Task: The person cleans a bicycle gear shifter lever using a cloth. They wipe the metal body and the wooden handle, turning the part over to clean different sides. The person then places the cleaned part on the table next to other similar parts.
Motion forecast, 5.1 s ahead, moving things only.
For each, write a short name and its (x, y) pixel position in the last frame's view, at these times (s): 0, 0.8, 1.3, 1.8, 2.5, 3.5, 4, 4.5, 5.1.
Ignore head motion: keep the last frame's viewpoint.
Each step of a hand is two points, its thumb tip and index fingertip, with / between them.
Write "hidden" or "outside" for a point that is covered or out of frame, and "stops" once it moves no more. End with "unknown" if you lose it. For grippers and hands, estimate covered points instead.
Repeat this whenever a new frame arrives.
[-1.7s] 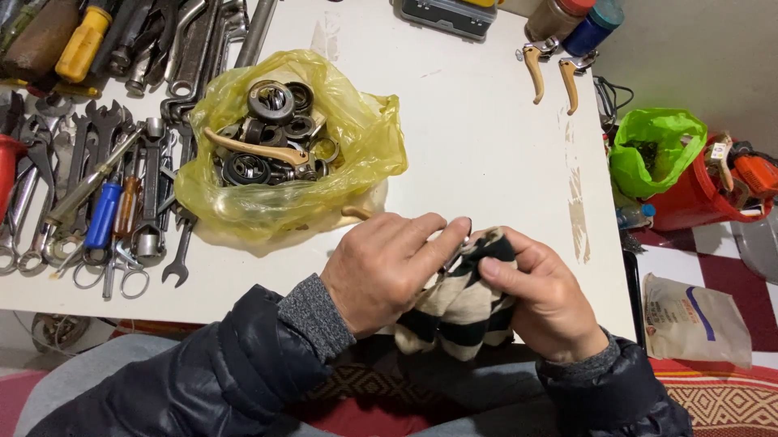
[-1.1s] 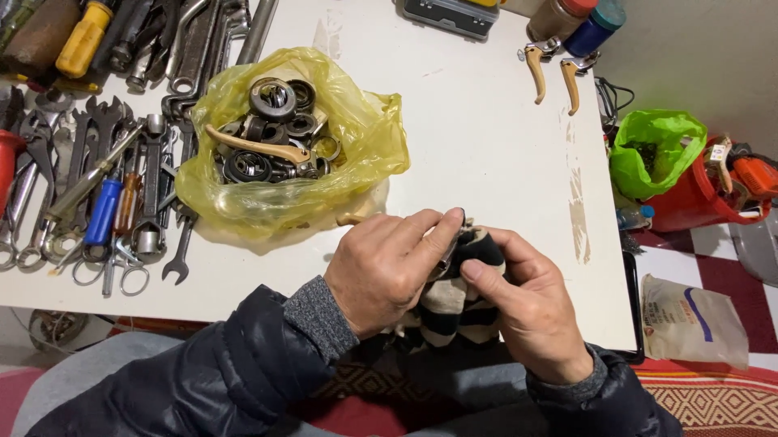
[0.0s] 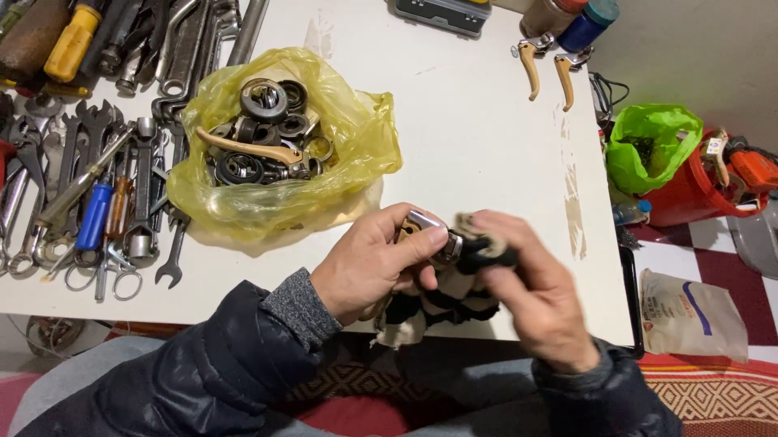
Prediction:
metal lever with wooden handle: (411, 240) (409, 245) (408, 246) (406, 242) (397, 232) (402, 243) (404, 246) (399, 248) (401, 234)
black and beige striped cloth: (447, 285) (448, 277) (443, 277) (449, 272) (430, 282) (436, 279) (434, 282) (433, 277) (428, 291)
left hand: (445, 236)/(439, 244) (440, 237)/(444, 235) (441, 237)/(443, 234) (440, 226)/(443, 226) (427, 219)/(424, 230) (417, 212)/(422, 209) (420, 215)/(424, 212) (406, 207)/(418, 215) (440, 232)/(436, 205)
right hand: (488, 271)/(474, 224) (478, 250)/(472, 220) (468, 250)/(467, 220) (494, 250)/(486, 217) (451, 240)/(457, 215) (472, 230)/(466, 212) (469, 235)/(471, 217) (462, 236)/(467, 203) (469, 226)/(457, 202)

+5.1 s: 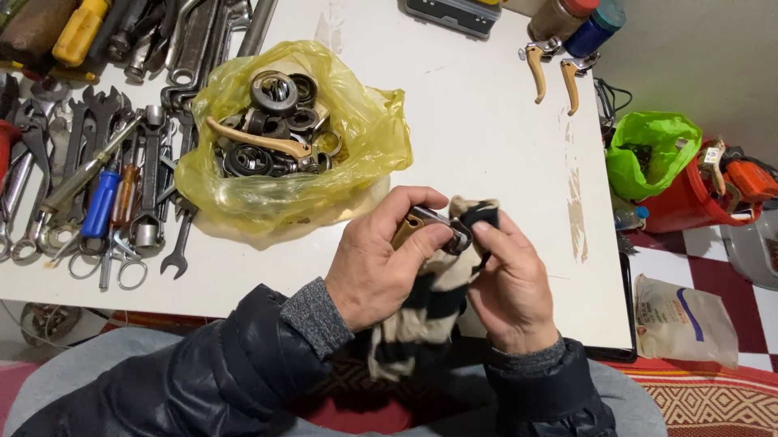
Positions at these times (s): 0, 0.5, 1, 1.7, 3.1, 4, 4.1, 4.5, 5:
metal lever with wooden handle: (413, 231) (415, 230) (415, 235) (414, 233) (428, 251) (402, 208) (398, 207) (401, 209) (397, 225)
black and beige striped cloth: (435, 289) (436, 289) (443, 282) (454, 277) (452, 272) (426, 268) (418, 275) (411, 278) (532, 203)
left hand: (452, 229)/(449, 203) (440, 222)/(437, 216) (442, 226)/(440, 213) (425, 211)/(429, 203) (443, 247)/(441, 227) (413, 176)/(420, 157) (409, 174)/(416, 158) (412, 175)/(418, 153) (410, 188)/(412, 177)
right hand: (478, 225)/(466, 200) (455, 248)/(464, 219) (476, 241)/(466, 239) (503, 228)/(499, 202) (460, 220)/(464, 210) (398, 314)/(436, 228) (408, 296)/(417, 243) (387, 279)/(371, 250) (555, 191)/(548, 160)

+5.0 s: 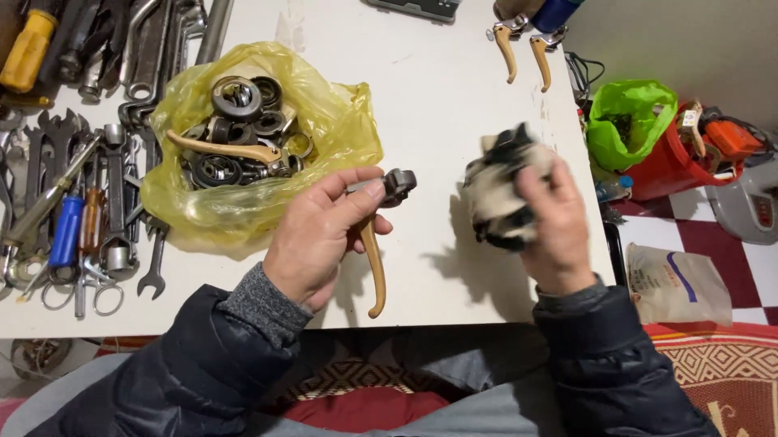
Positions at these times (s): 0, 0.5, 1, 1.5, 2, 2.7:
metal lever with wooden handle: (371, 225) (449, 238) (503, 215) (514, 175) (523, 176) (531, 153)
black and beige striped cloth: (504, 188) (496, 215) (598, 198) (535, 229) (560, 239) (569, 213)
left hand: (378, 186)/(382, 174) (474, 168)/(500, 201) (521, 144)/(535, 194) (557, 149)/(511, 166) (531, 188)/(523, 178) (550, 173)/(536, 158)
right hand: (524, 174)/(517, 144) (486, 224)/(503, 165) (609, 208)/(589, 177) (529, 231)/(546, 158) (547, 223)/(534, 184) (562, 204)/(567, 171)

